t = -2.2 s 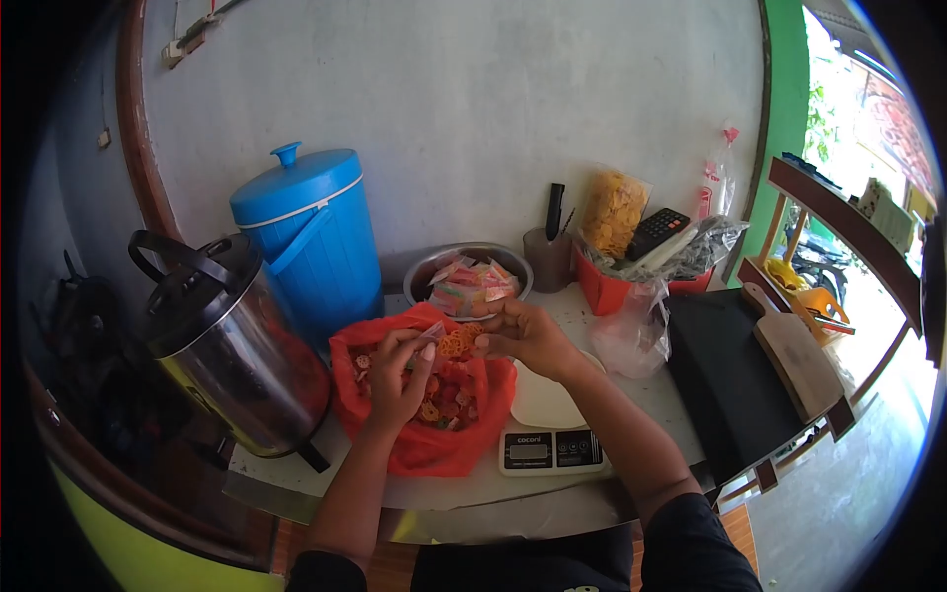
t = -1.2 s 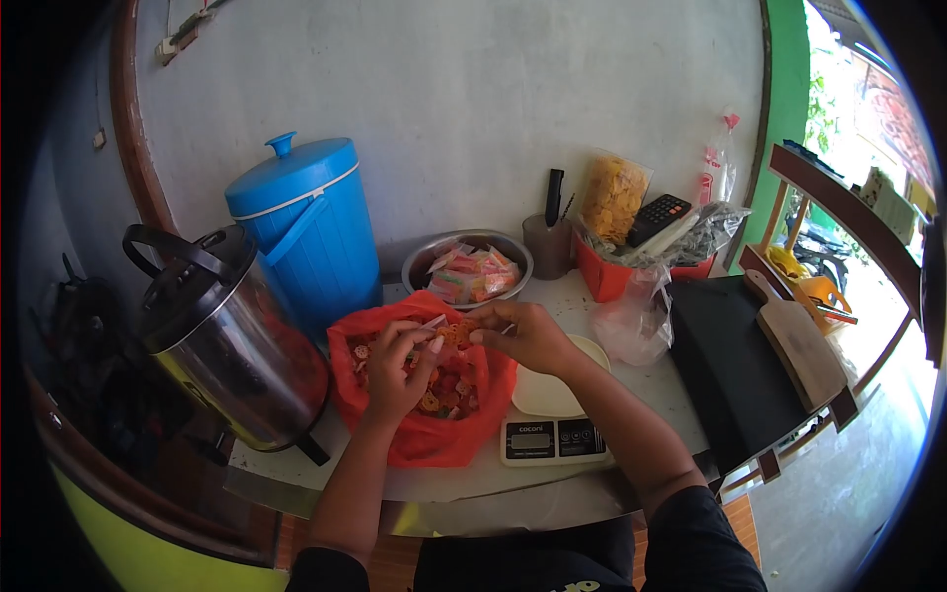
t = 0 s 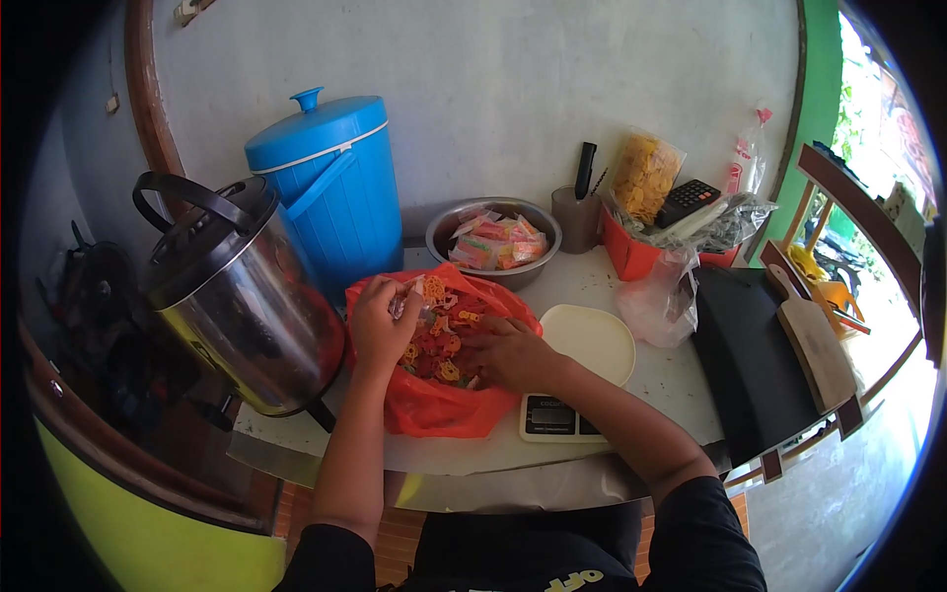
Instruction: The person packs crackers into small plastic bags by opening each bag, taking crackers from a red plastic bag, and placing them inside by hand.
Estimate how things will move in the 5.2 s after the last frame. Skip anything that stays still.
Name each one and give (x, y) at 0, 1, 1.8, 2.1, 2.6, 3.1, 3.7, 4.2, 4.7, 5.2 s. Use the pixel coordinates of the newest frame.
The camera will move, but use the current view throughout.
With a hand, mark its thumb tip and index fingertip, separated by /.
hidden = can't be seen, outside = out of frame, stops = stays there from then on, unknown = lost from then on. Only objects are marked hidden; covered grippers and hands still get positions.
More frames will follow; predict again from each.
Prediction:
small clear plastic bag: (410, 303) (415, 300) (395, 310) (392, 308) (390, 313) (390, 298) (405, 296) (409, 299) (471, 277) (510, 323)
round red cracker: hidden (549, 324) (586, 344) stops
beige cracker: hidden hidden (481, 342) (568, 339) stops
light orange cracker: hidden hidden hidden hidden hidden (542, 336) (597, 333) stops
left hand: (417, 287)/(407, 293) (425, 292)/(415, 299) (407, 306)/(397, 310) (401, 305)/(393, 308) (401, 304)/(393, 308) (402, 302)/(395, 293) (389, 304)/(396, 287) (394, 303)/(399, 288) (443, 265)/(422, 242) (507, 305)/(475, 295)
right hand: (483, 377)/(472, 370) (556, 339)/(557, 323) (477, 350)/(478, 333) (551, 325)/(545, 315) (456, 359)/(440, 347) (542, 327)/(535, 324) (473, 367)/(465, 359) (477, 355)/(465, 344) (588, 291)/(587, 279) (609, 339)/(599, 323)

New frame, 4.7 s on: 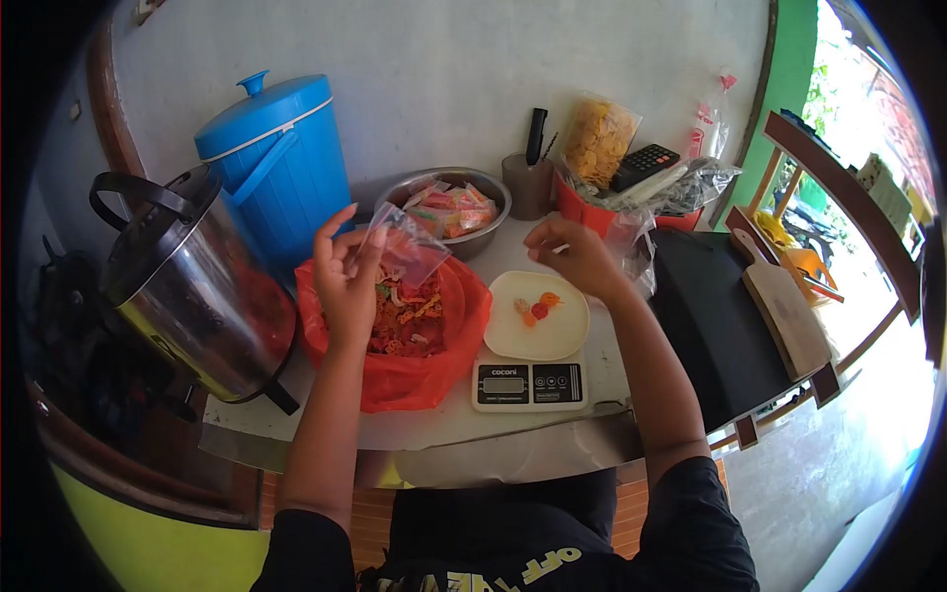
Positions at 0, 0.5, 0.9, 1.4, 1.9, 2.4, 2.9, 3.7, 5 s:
small clear plastic bag: (407, 246) (451, 291) (461, 305) (469, 327) (473, 311) (461, 308) (457, 307) (466, 308) (465, 298)
round red cracker: (539, 311) (539, 311) (539, 311) (539, 311) (538, 310) (538, 310) (520, 304) (484, 291) hidden
beige cracker: (521, 305) (521, 305) (521, 305) (521, 305) (521, 305) (521, 305) (521, 305) (521, 305) (483, 265)
light orange cracker: (549, 299) (550, 300) (524, 260) (487, 290) (489, 308) (468, 305) (463, 307) (469, 313) hidden
left hand: (377, 236)/(356, 214) (446, 273)/(414, 264) (470, 297)/(435, 274) (484, 317)/(457, 282) (477, 299)/(475, 276) (461, 288)/(447, 264) (462, 291)/(444, 262) (463, 288)/(452, 265) (465, 290)/(455, 278)
right hand: (534, 255)/(533, 243) (561, 305)/(549, 289) (535, 264)/(532, 253) (506, 278)/(499, 268) (502, 295)/(498, 276) (546, 317)/(540, 299) (528, 285)/(528, 275) (495, 285)/(495, 274) (502, 260)/(497, 247)

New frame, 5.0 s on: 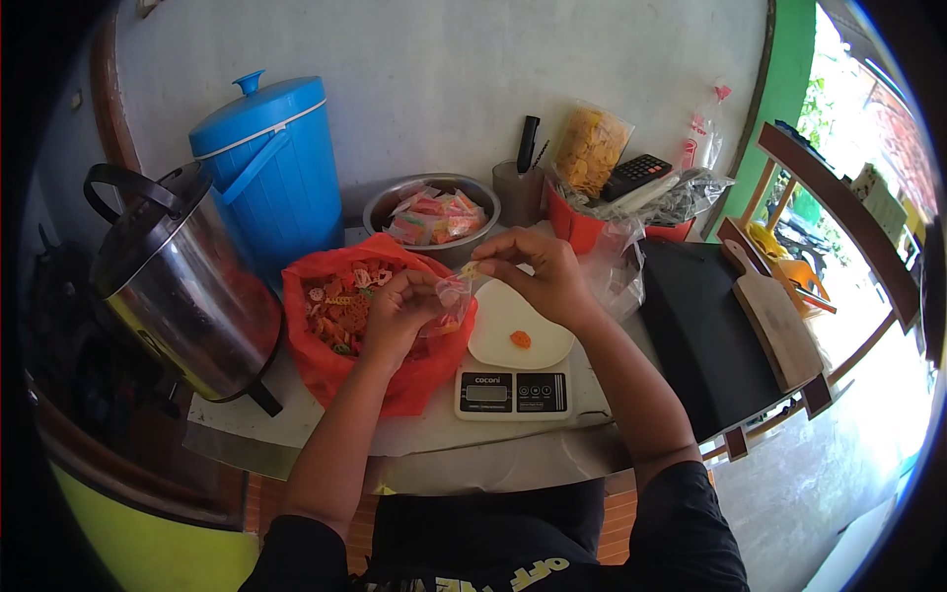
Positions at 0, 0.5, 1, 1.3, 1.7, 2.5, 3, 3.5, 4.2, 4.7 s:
beige cracker: (468, 271) (454, 300) (435, 303) (438, 307) (446, 313) (451, 312) (458, 307) hidden hidden hidden
orange cracker: (519, 339) (519, 339) (520, 340) (493, 292) (468, 283) hidden hidden hidden hidden hidden
left hand: (449, 296)/(440, 283) (455, 300)/(455, 286) (425, 271)/(435, 269) (438, 286)/(435, 272) (446, 295)/(438, 274) (430, 277)/(438, 273) (434, 278)/(436, 280) (441, 288)/(437, 295) stops
right hand: (486, 266)/(482, 252) (483, 283)/(481, 265) (519, 333)/(516, 316) (501, 301)/(498, 290) (483, 281)/(479, 270) (472, 290)/(467, 257) (469, 285)/(469, 255) (465, 289)/(469, 258) (461, 298)/(463, 289) (457, 303)/(458, 293)

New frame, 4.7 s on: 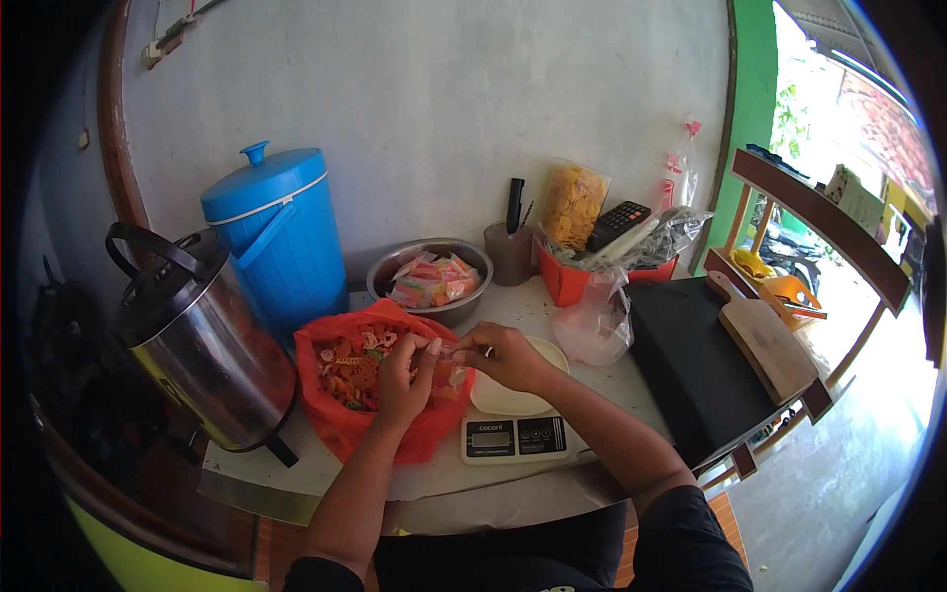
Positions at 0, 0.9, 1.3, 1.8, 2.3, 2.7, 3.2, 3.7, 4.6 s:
small clear plastic bag: (450, 369) (422, 281) (404, 286) (404, 286) (404, 286) hidden hidden hidden hidden
green cracker: hidden hidden hidden hidden hidden (472, 347) (528, 367) stops
left hand: (437, 345)/(432, 351) (329, 336)/(324, 322) (326, 337)/(324, 324) (312, 337)/(315, 322) (313, 338)/(314, 322) (311, 337)/(314, 322) (316, 339)/(318, 323) (314, 338)/(316, 322) (306, 338)/(310, 322)
right hand: (458, 359)/(459, 350) (442, 279)/(440, 263) (404, 358)/(392, 347) (387, 380)/(368, 369) (393, 376)/(385, 365) (466, 344)/(460, 342) (401, 369)/(386, 364) (403, 370)/(391, 363) (410, 352)/(402, 343)

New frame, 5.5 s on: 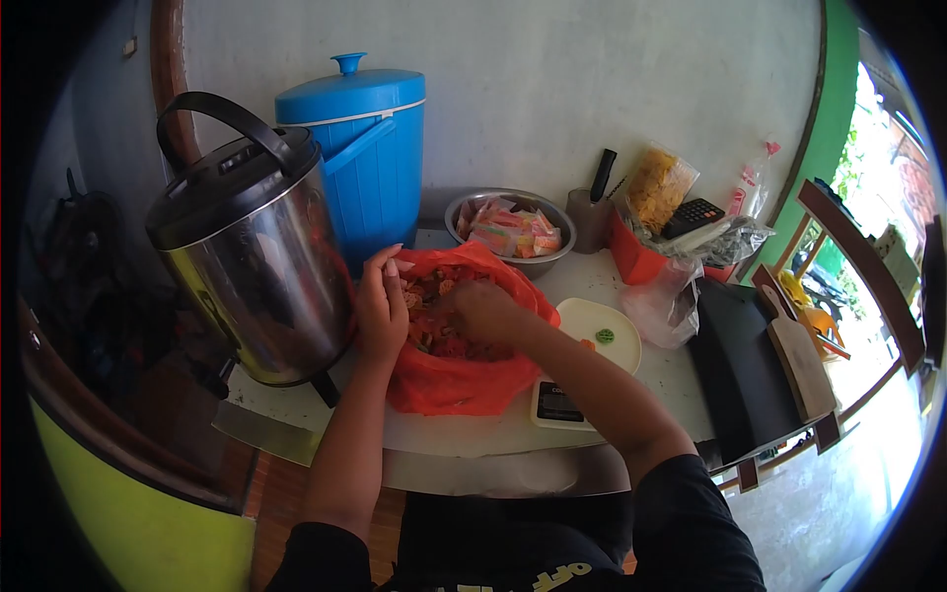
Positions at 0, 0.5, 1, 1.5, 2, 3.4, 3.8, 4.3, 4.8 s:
small clear plastic bag: hidden hidden hidden hidden hidden (590, 241) (588, 235) (587, 234) (594, 266)
round red cracker: hidden hidden hidden (572, 303) (618, 312) stops
left hand: (391, 267)/(397, 248) (389, 265)/(397, 248) (392, 267)/(400, 250) (398, 267)/(404, 250) (525, 176)/(510, 147) (592, 235)/(584, 234) (579, 216)/(574, 218) (581, 217)/(578, 220) (595, 261)/(592, 253)
right hand: (448, 325)/(438, 313) (575, 304)/(569, 294) (466, 288)/(452, 267) (570, 308)/(563, 292) (669, 309)/(673, 307) (637, 273)/(633, 267) (703, 280)/(706, 273) (612, 264)/(609, 254) (620, 264)/(622, 253)

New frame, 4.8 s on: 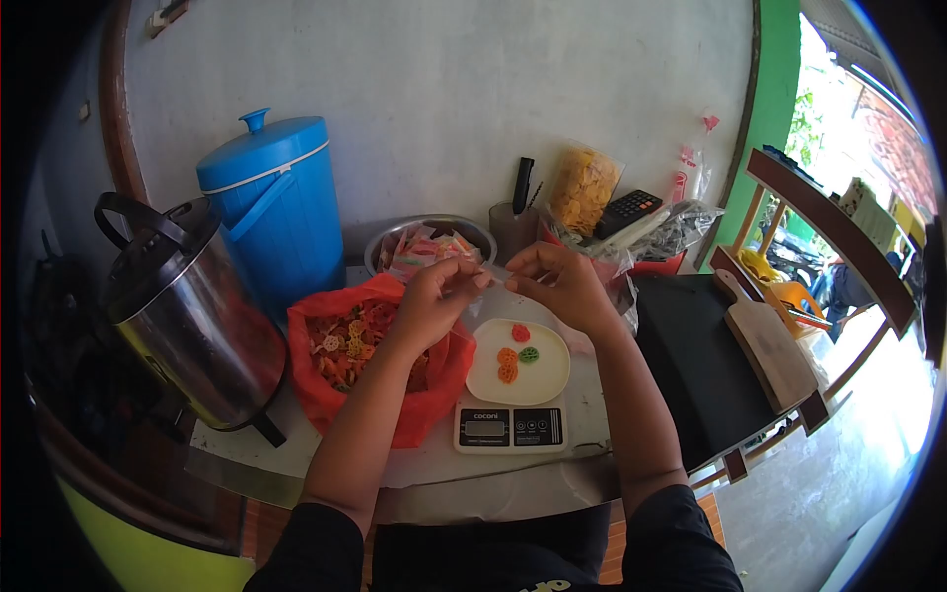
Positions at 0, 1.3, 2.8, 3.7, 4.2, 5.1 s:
small clear plastic bag: (485, 289) (475, 292) (471, 271) (475, 297) (455, 267) (478, 278)
green cracker: (528, 355) (528, 355) (528, 355) (528, 355) (530, 355) (537, 241)
round red cracker: (521, 333) (521, 333) (504, 271) (490, 282) hidden hidden
left hand: (485, 284)/(486, 275) (469, 273)/(461, 260) (490, 292)/(474, 259) (487, 280)/(481, 267) (443, 242)/(445, 241) (483, 279)/(467, 254)
right hand: (512, 283)/(515, 271) (503, 285)/(492, 275) (516, 275)/(508, 256) (508, 282)/(510, 274) (537, 356)/(526, 334) (551, 250)/(554, 231)

